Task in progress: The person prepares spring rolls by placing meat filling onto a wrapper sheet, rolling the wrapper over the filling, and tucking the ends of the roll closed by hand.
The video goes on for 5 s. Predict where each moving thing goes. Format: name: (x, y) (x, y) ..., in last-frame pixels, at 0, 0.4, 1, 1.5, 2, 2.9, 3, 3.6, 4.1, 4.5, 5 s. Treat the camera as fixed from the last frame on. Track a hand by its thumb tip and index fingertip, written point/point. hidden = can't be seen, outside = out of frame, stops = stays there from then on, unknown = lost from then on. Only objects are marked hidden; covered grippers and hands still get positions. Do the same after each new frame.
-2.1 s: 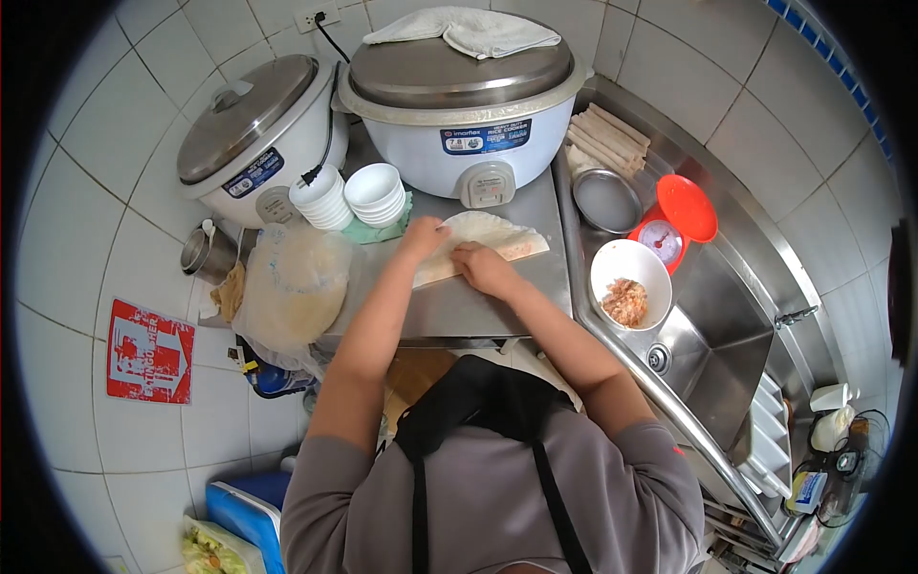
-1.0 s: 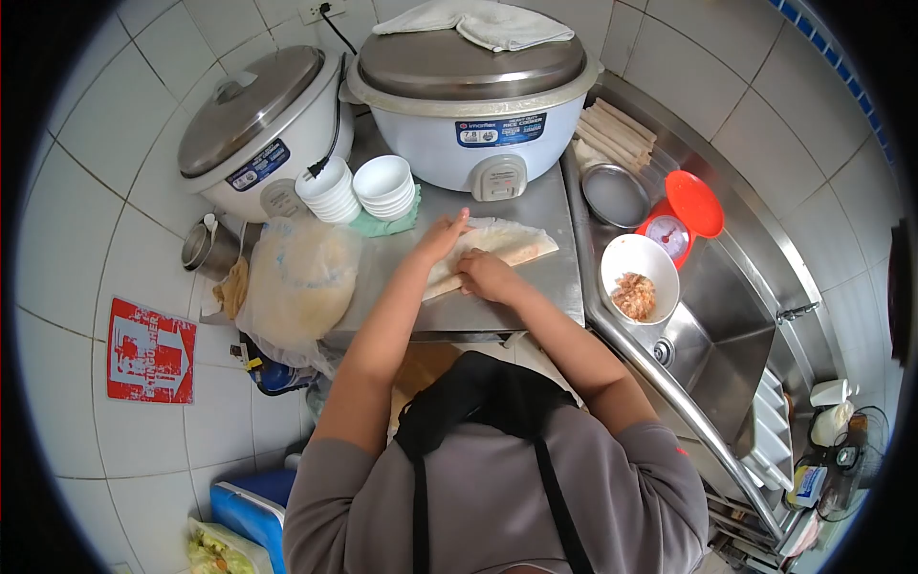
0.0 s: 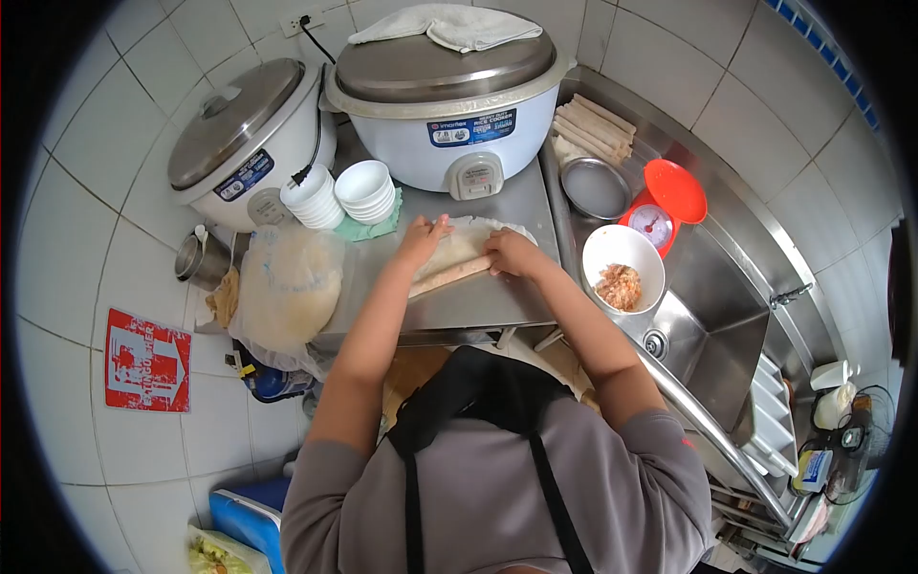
left hand: (446, 218)/(451, 229) (445, 216)/(444, 230) (450, 225)/(449, 226) (450, 300)/(447, 282) (437, 289)/(435, 280) (428, 291)/(424, 274) (425, 293)/(421, 276) (424, 293)/(413, 274) (425, 295)/(412, 274) (426, 297)/(416, 276) (467, 286)/(468, 272)
right hand: (492, 273)/(485, 257) (489, 276)/(482, 260) (479, 280)/(473, 259) (495, 285)/(495, 268) (513, 262)/(512, 256) (471, 265)/(470, 259) (482, 250)/(483, 245) (527, 216)/(529, 219) (417, 281)/(436, 251) (456, 265)/(481, 252) (497, 264)/(498, 257)

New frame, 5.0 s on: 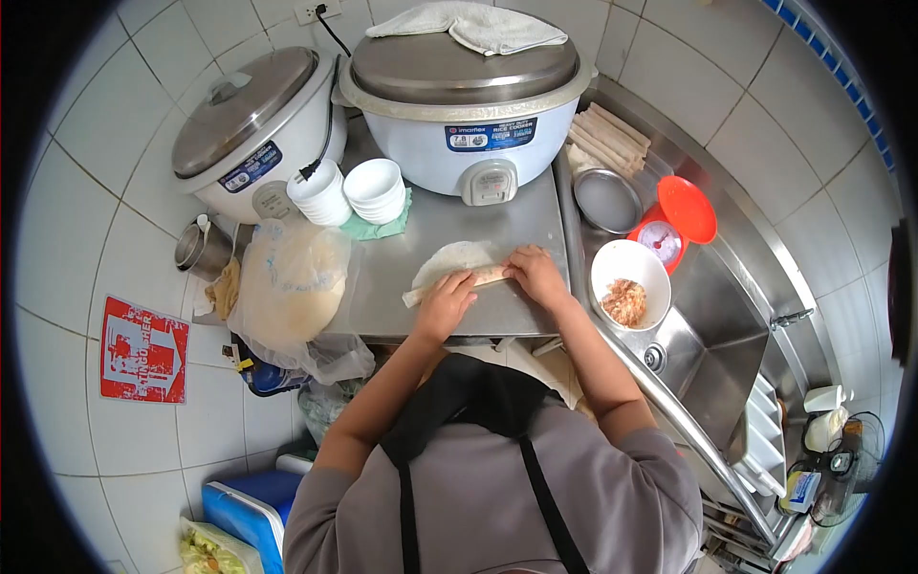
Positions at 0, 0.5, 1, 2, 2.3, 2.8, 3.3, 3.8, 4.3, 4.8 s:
spring roll in pale wrapper: (476, 274) (477, 264) (474, 247) (503, 217) (492, 245) (471, 286) (458, 287) (441, 262) (435, 237) (440, 241)
left hand: (475, 295)/(476, 280) (477, 277)/(476, 265) (465, 256)/(467, 243) (530, 191)/(519, 180) (531, 203)/(525, 209) (508, 275)/(496, 267) (503, 267)/(493, 268) (481, 219)/(474, 215) (463, 178)/(450, 185) (435, 140)/(441, 182)
right hand: (506, 273)/(507, 267) (487, 263)/(486, 256) (479, 244)/(478, 243) (522, 208)/(524, 179) (507, 228)/(502, 201) (513, 253)/(479, 254) (473, 243)/(475, 236) (462, 224)/(452, 209) (454, 211)/(447, 195) (471, 168)/(452, 150)

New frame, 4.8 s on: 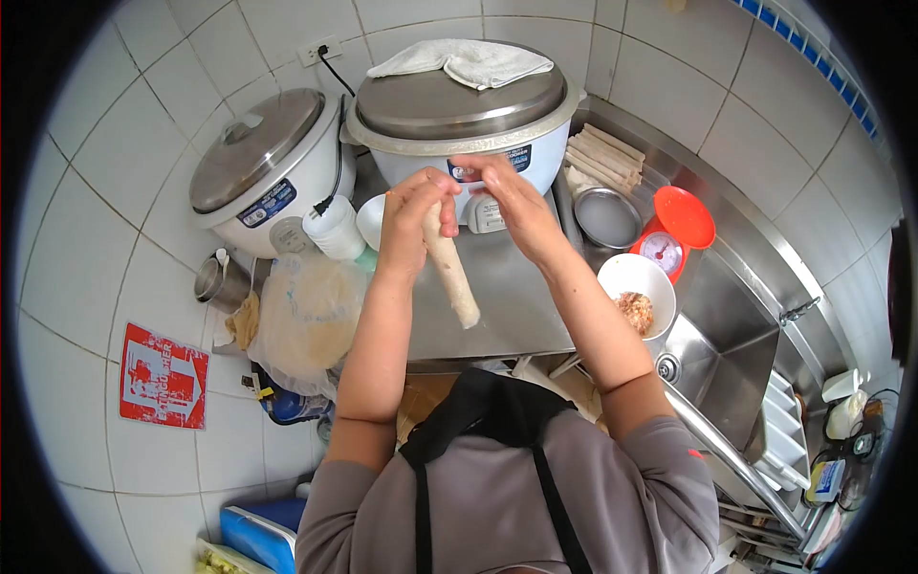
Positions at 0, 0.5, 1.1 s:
spring roll in pale wrapper: (446, 263) (478, 240) (501, 254)
left hand: (436, 174)/(445, 210) (417, 216)/(467, 236) (518, 242)/(525, 243)
right hand: (470, 196)/(452, 181) (538, 228)/(517, 212) (552, 210)/(541, 189)

